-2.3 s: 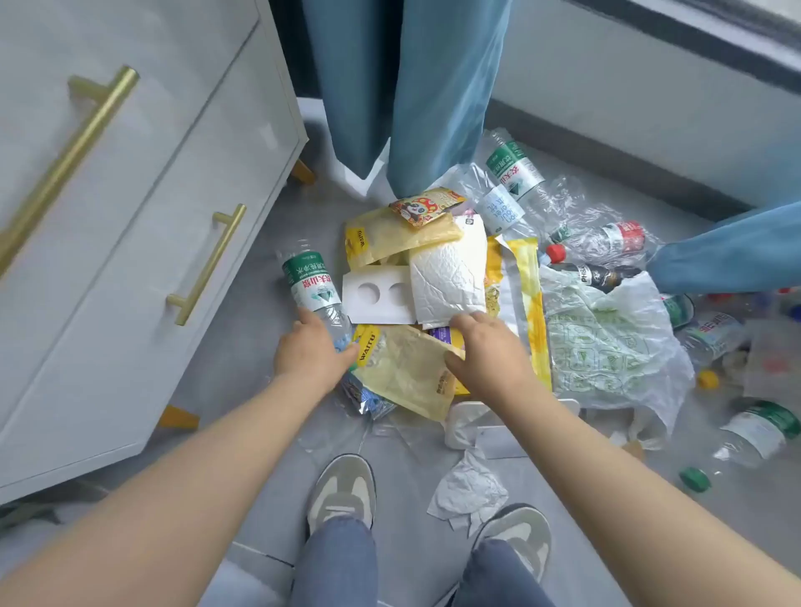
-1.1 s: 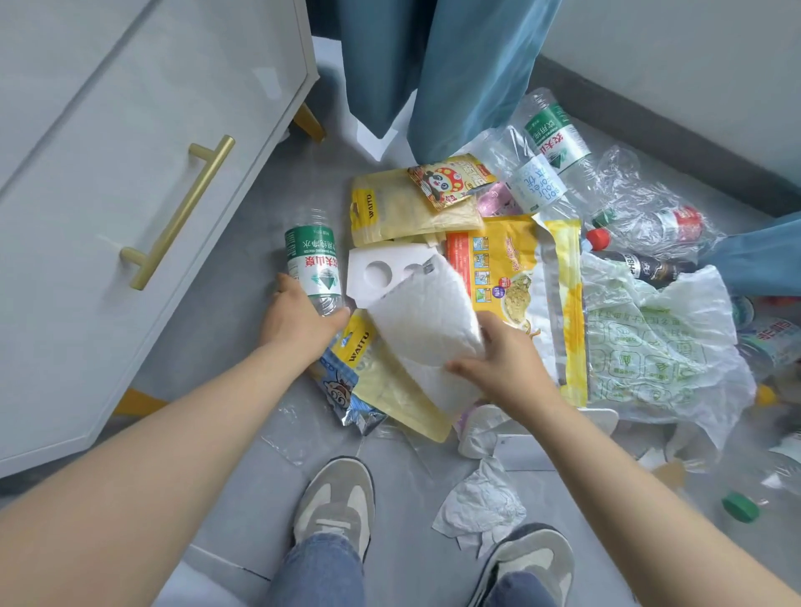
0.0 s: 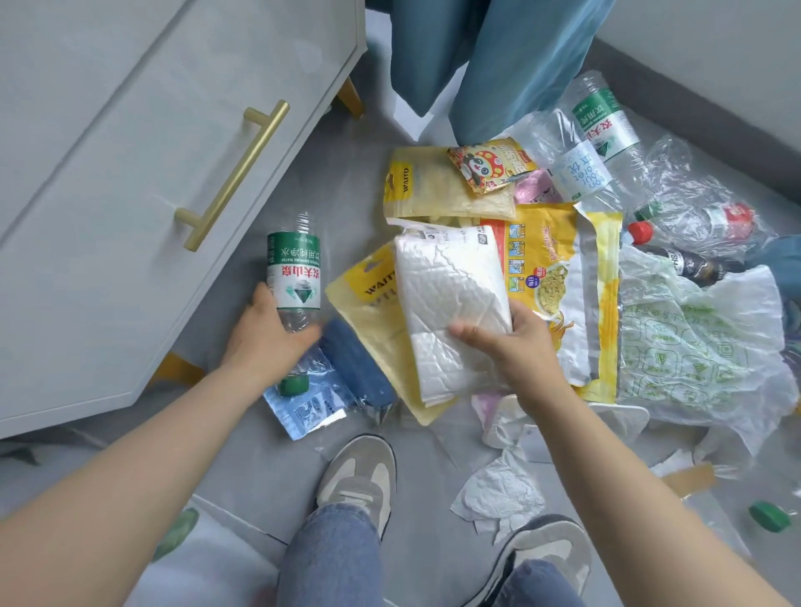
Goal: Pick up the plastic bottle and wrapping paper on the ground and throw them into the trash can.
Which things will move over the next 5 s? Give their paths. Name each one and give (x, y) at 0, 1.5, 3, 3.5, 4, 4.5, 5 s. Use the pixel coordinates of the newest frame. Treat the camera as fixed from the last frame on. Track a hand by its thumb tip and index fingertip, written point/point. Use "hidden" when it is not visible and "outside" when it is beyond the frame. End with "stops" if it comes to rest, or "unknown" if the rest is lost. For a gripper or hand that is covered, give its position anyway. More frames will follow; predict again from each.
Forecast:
clear water bottle with green label: (294, 290) (223, 357) (255, 373) (240, 349) (283, 335) (482, 165) hidden
white padded wrapper with yellow pouch: (451, 313) (355, 362) (336, 362) (348, 338) (415, 325) outside hidden
left hand: (323, 320)/(281, 297) (250, 392)/(209, 375) (271, 402)/(236, 384) (258, 379)/(221, 362) (301, 369)/(266, 346) (530, 245)/(435, 175) unknown
right hand: (448, 330)/(468, 310) (360, 379)/(384, 356) (371, 383)/(378, 360) (354, 359)/(370, 348) (430, 350)/(450, 350) outside unknown

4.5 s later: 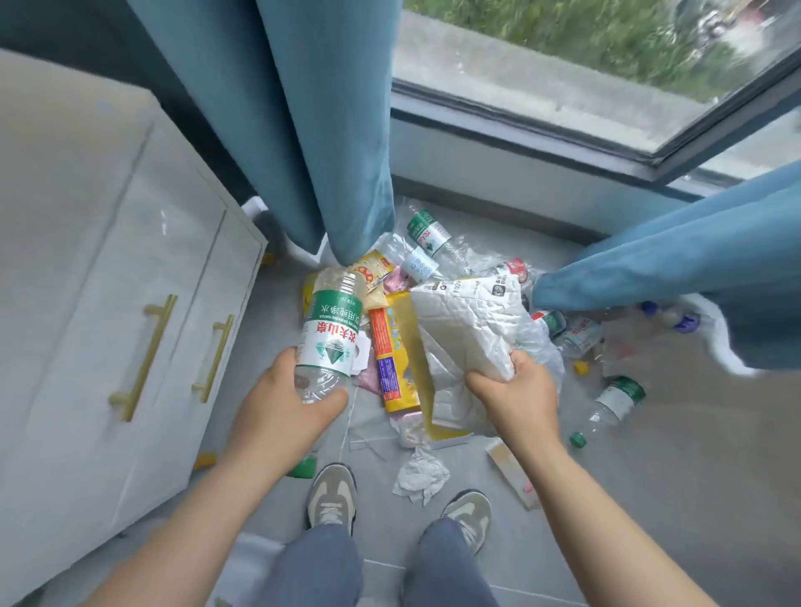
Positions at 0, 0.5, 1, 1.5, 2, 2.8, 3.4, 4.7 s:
clear water bottle with green label: (327, 353) (651, 26) hidden hidden hidden hidden outside outside
white padded wrapper with yellow pouch: (463, 350) hidden hidden hidden hidden hidden hidden outside

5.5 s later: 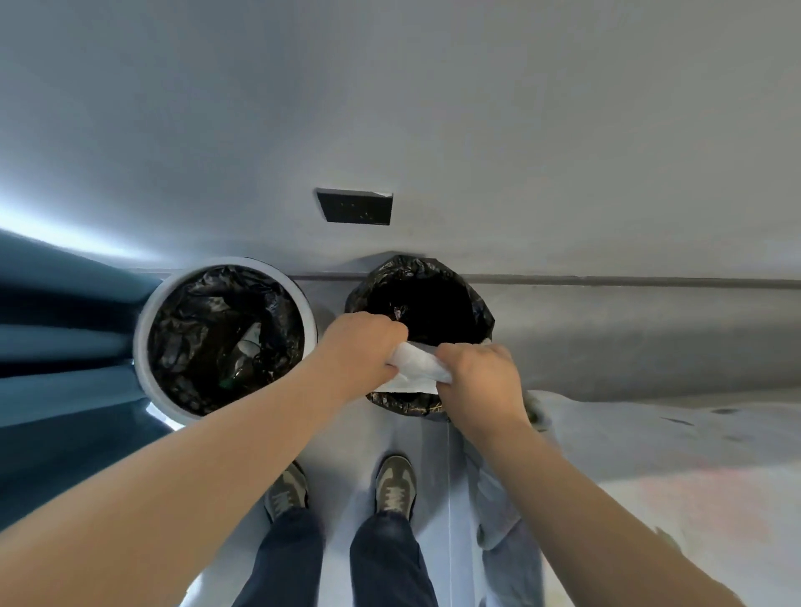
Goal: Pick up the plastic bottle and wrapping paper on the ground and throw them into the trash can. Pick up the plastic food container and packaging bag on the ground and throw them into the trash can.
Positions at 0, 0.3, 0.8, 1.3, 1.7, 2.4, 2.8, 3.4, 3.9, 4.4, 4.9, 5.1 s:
white padded wrapper with yellow pouch: (414, 368) (418, 342) (414, 336) (412, 348) (412, 348) (412, 348) hidden hidden hidden hidden hidden hidden
left hand: (395, 354)/(396, 340) (398, 327)/(395, 320) (392, 345)/(390, 326) (379, 388)/(372, 359) (208, 460)/(218, 361) unknown
right hand: (458, 401)/(449, 384) (452, 357)/(438, 342) (460, 354)/(453, 334) (466, 396)/(456, 365) (507, 465)/(466, 363) unknown

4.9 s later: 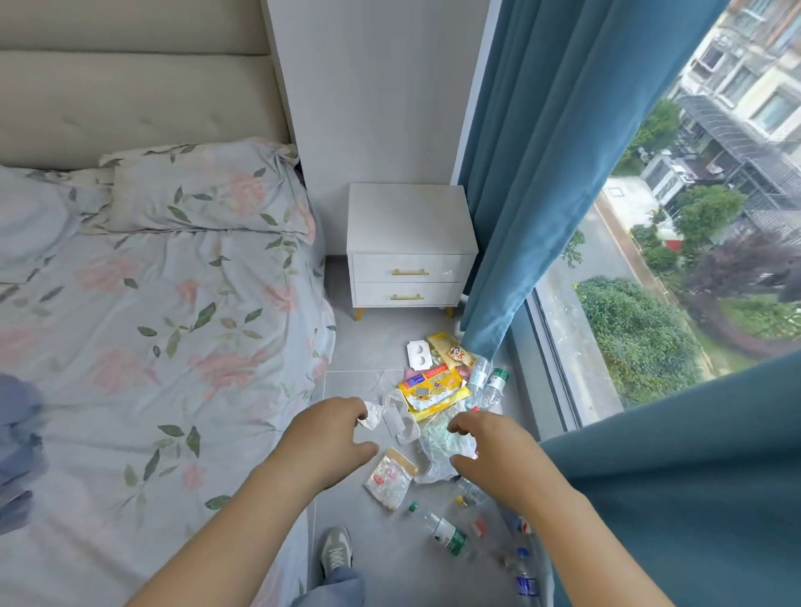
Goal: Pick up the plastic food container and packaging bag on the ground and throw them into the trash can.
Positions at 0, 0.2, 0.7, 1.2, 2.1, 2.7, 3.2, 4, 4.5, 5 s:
white food container with crumpled tissue: (399, 417) (399, 417) (399, 417) (399, 417) (399, 417) (399, 417) (390, 418) (380, 416) stops
left hand: (376, 434)/(370, 409) (369, 396)/(364, 379) (399, 398)/(395, 389) (394, 416)/(397, 409) (373, 422)/(367, 408) (380, 427)/(375, 412) (388, 429)/(373, 394) (381, 424)/(375, 419) stops
right hand: (452, 447)/(441, 418) (442, 410)/(436, 387) (451, 398)/(446, 385) (429, 420)/(426, 411) (418, 432)/(420, 422) (410, 424)/(413, 411) (403, 433)/(403, 421) (418, 424)/(423, 402) (421, 423)/(419, 398) (415, 425)/(416, 402)

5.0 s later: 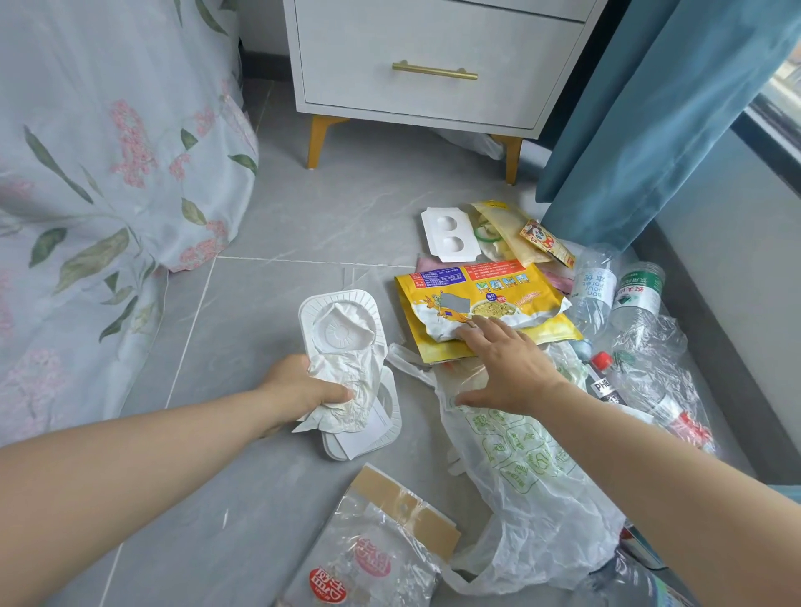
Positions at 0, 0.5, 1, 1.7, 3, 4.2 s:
white food container with crumpled tissue: (349, 373) (351, 372) (351, 374) (360, 336) (373, 371) hidden
large yellow packaging bag with clear wrappers: (483, 305) (483, 305) (484, 293) (501, 245) (462, 342) hidden
left hand: (351, 396)/(341, 379) (356, 395)/(341, 379) (355, 396)/(342, 382) (365, 363)/(357, 355) (379, 394)/(357, 381) unknown
right hand: (452, 396)/(453, 332) (473, 394)/(460, 316) (478, 323)/(479, 324) (595, 242)/(593, 246) (488, 370)/(494, 355) unknown

